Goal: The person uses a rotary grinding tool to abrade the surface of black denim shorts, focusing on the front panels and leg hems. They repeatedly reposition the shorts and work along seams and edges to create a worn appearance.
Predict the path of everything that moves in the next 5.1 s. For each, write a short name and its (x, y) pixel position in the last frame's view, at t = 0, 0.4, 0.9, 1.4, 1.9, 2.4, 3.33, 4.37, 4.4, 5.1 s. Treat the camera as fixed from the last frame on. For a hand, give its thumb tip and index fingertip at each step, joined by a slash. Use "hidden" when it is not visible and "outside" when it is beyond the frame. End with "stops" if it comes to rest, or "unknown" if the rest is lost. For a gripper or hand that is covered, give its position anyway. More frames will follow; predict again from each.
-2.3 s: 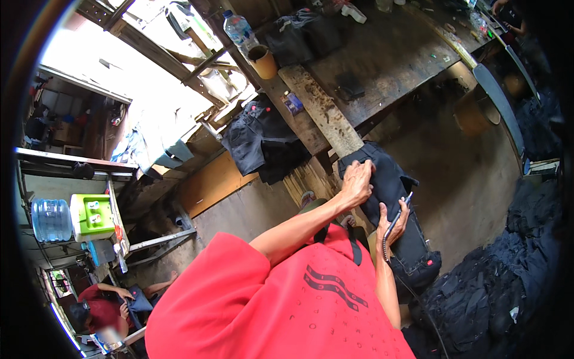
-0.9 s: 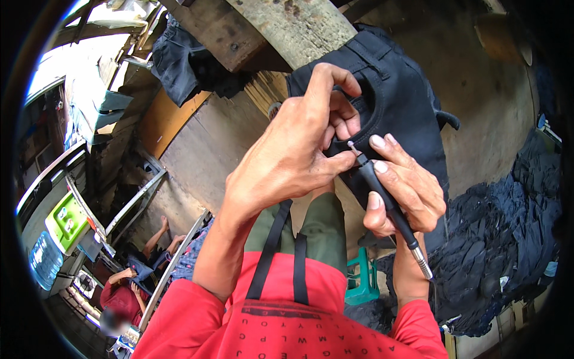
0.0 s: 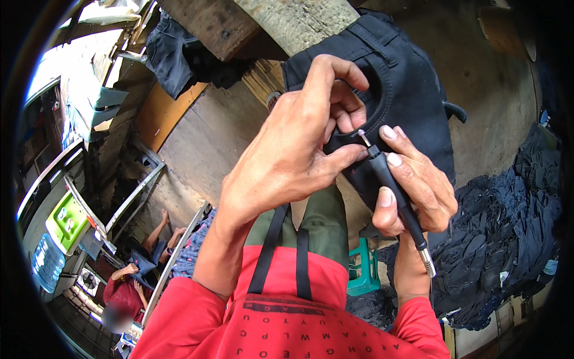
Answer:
black denim shorts: (395, 103) (397, 102) (403, 99) (406, 98) (407, 96) (407, 93) (404, 100) (403, 115) (402, 115) (401, 105)
pen-shaped rotary grinding tool: (396, 196) (400, 193) (405, 191) (409, 185) (412, 179) (415, 174) (411, 180) (394, 206) (394, 206) (382, 198)
left hand: (360, 152)/(357, 85) (364, 155)/(353, 77) (364, 155)/(347, 72) (367, 156)/(343, 71) (369, 157)/(340, 65) (368, 159)/(340, 62) (367, 157)/(337, 59) (362, 169)/(351, 68) (361, 169)/(351, 68) (351, 156)/(351, 60)
right hand: (389, 180)/(392, 151) (397, 180)/(402, 145) (400, 176)/(405, 144) (402, 171)/(411, 139) (407, 167)/(415, 135) (407, 160)/(416, 129) (408, 169)/(415, 137) (387, 199)/(394, 170) (386, 198)/(394, 170) (377, 187)/(383, 157)

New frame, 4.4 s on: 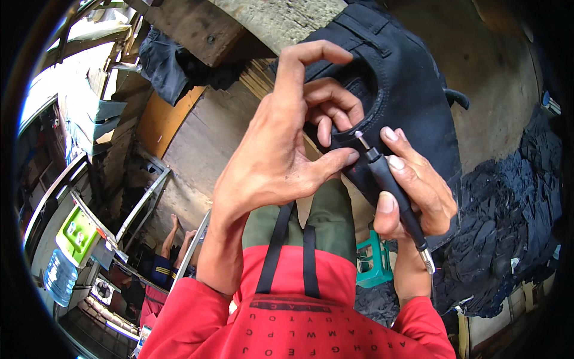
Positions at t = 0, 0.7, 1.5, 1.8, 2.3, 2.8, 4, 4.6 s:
black denim shorts: (399, 99) (397, 89) (399, 90) (405, 112) (394, 114) (402, 118) (384, 81) (392, 85)
pen-shaped rotary grinding tool: (396, 196) (383, 188) (400, 183) (461, 218) (427, 189) (399, 212) (410, 223) (461, 158)
left hand: (360, 158)/(340, 54) (348, 145)/(339, 46) (351, 146)/(337, 48) (295, 88)/(249, 28) (363, 96)/(322, 44) (398, 173)/(394, 118) (338, 57)/outside (345, 43)/outside
right hand: (388, 187)/(393, 158) (377, 176)/(381, 144) (393, 181)/(406, 142) (468, 207)/(463, 176) (409, 166)/(445, 173) (408, 177)/(441, 193) (404, 192)/(436, 195) (441, 134)/(462, 119)

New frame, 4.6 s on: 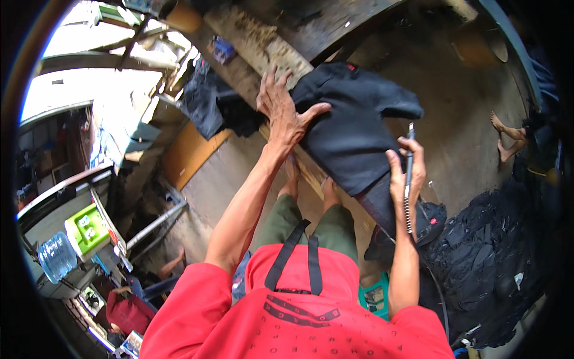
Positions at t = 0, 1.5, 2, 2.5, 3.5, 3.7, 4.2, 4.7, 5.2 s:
black denim shorts: (352, 126) (333, 110) (335, 113) (334, 115) (334, 117) (337, 117) (335, 118) (337, 119) (344, 124)
pen-shaped rotary grinding tool: (409, 166) (334, 168) (336, 170) (340, 173) (345, 176) (346, 178) (346, 174) (349, 179) (375, 180)
left hand: (326, 105)/(292, 72) (314, 149)/(324, 123) (313, 156)/(322, 123) (314, 158)/(323, 122) (320, 149)/(326, 117) (315, 155)/(322, 123) (315, 156)/(321, 122) (316, 150)/(319, 121) (323, 104)/(321, 95)
right hand: (391, 152)/(405, 140) (331, 160)/(326, 147) (335, 163)/(327, 151) (337, 164)/(332, 150) (341, 167)/(338, 154) (342, 169)/(339, 154) (342, 165)/(339, 149) (345, 170)/(341, 154) (367, 168)/(367, 151)

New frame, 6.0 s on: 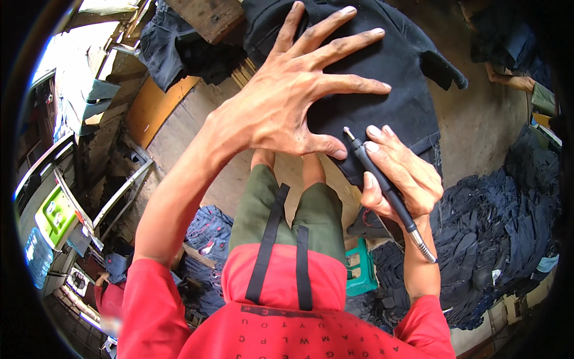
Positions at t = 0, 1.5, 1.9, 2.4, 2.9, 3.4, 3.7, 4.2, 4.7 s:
pen-shaped rotary grinding tool: (383, 184) (392, 190) (397, 194) (386, 183) (384, 187) (383, 193) (383, 197) (382, 199) (383, 205)
right hand: (374, 168)/(371, 142) (386, 175)/(384, 153) (390, 177)/(390, 155) (380, 165)/(383, 136) (380, 169)/(383, 139) (380, 176)/(382, 147) (378, 183)/(381, 154) (375, 182)/(377, 157) (376, 189)/(376, 168)

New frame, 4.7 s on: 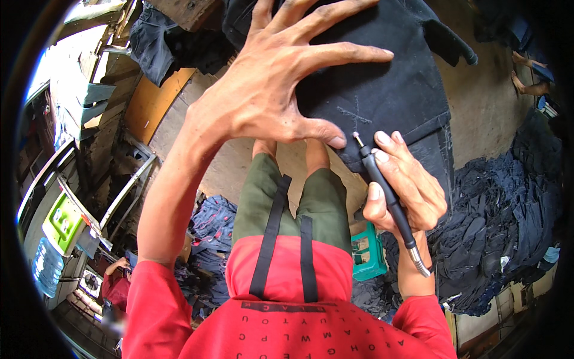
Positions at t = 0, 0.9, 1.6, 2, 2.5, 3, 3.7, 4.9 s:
black denim shorts: (372, 45) (341, 43) (344, 51) (346, 58) (346, 59) (344, 57) (336, 55) (335, 60)
pen-shaped rotary grinding tool: (388, 195) (428, 187) (387, 210) (391, 206) (401, 203) (387, 208) (407, 201) (413, 195)
left hand: (351, 146)/(383, 56) (356, 152)/(342, 131) (345, 153)/(340, 141) (345, 156)/(341, 139) (342, 157)/(340, 137) (344, 157)/(336, 139) (335, 148)/(333, 124) (336, 146)/(330, 120)
right hand: (381, 177)/(380, 153) (421, 174)/(431, 148) (378, 193)/(378, 173) (385, 189)/(383, 171) (394, 184)/(398, 163) (381, 193)/(377, 174) (399, 183)/(400, 162) (407, 178)/(410, 158)

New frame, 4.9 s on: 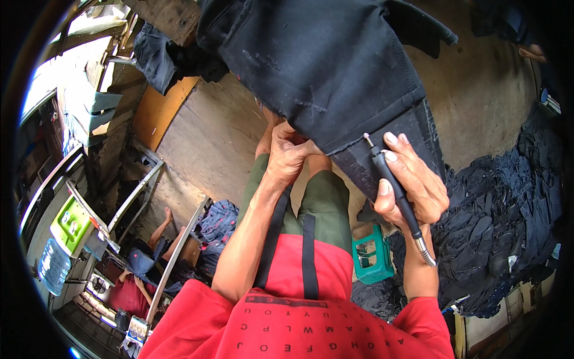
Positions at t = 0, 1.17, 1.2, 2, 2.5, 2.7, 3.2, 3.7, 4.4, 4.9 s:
black denim shorts: (318, 63) (319, 68) (319, 68) (317, 62) (318, 62) (318, 63) (319, 62) (314, 46) (337, 45) (407, 167)
pen-shaped rotary grinding tool: (396, 188) (416, 186) (416, 186) (415, 174) (405, 185) (401, 187) (393, 191) (455, 184) (366, 155) (415, 245)
left hand: (324, 145)/(318, 120) (323, 156)/(319, 124) (322, 156)/(319, 122) (323, 145)/(320, 122) (323, 148)/(319, 116) (324, 145)/(319, 122) (324, 144)/(320, 120) (309, 151)/(308, 127) (273, 31)/(260, 5) (416, 111)/(399, 88)
right hand: (390, 171)/(390, 150) (409, 171)/(416, 144) (409, 170)/(417, 143) (409, 162)/(417, 136) (399, 170)/(403, 142) (395, 172)/(397, 147) (385, 177)/(384, 156) (460, 167)/(473, 135) (348, 126)/(392, 125) (428, 228)/(445, 238)

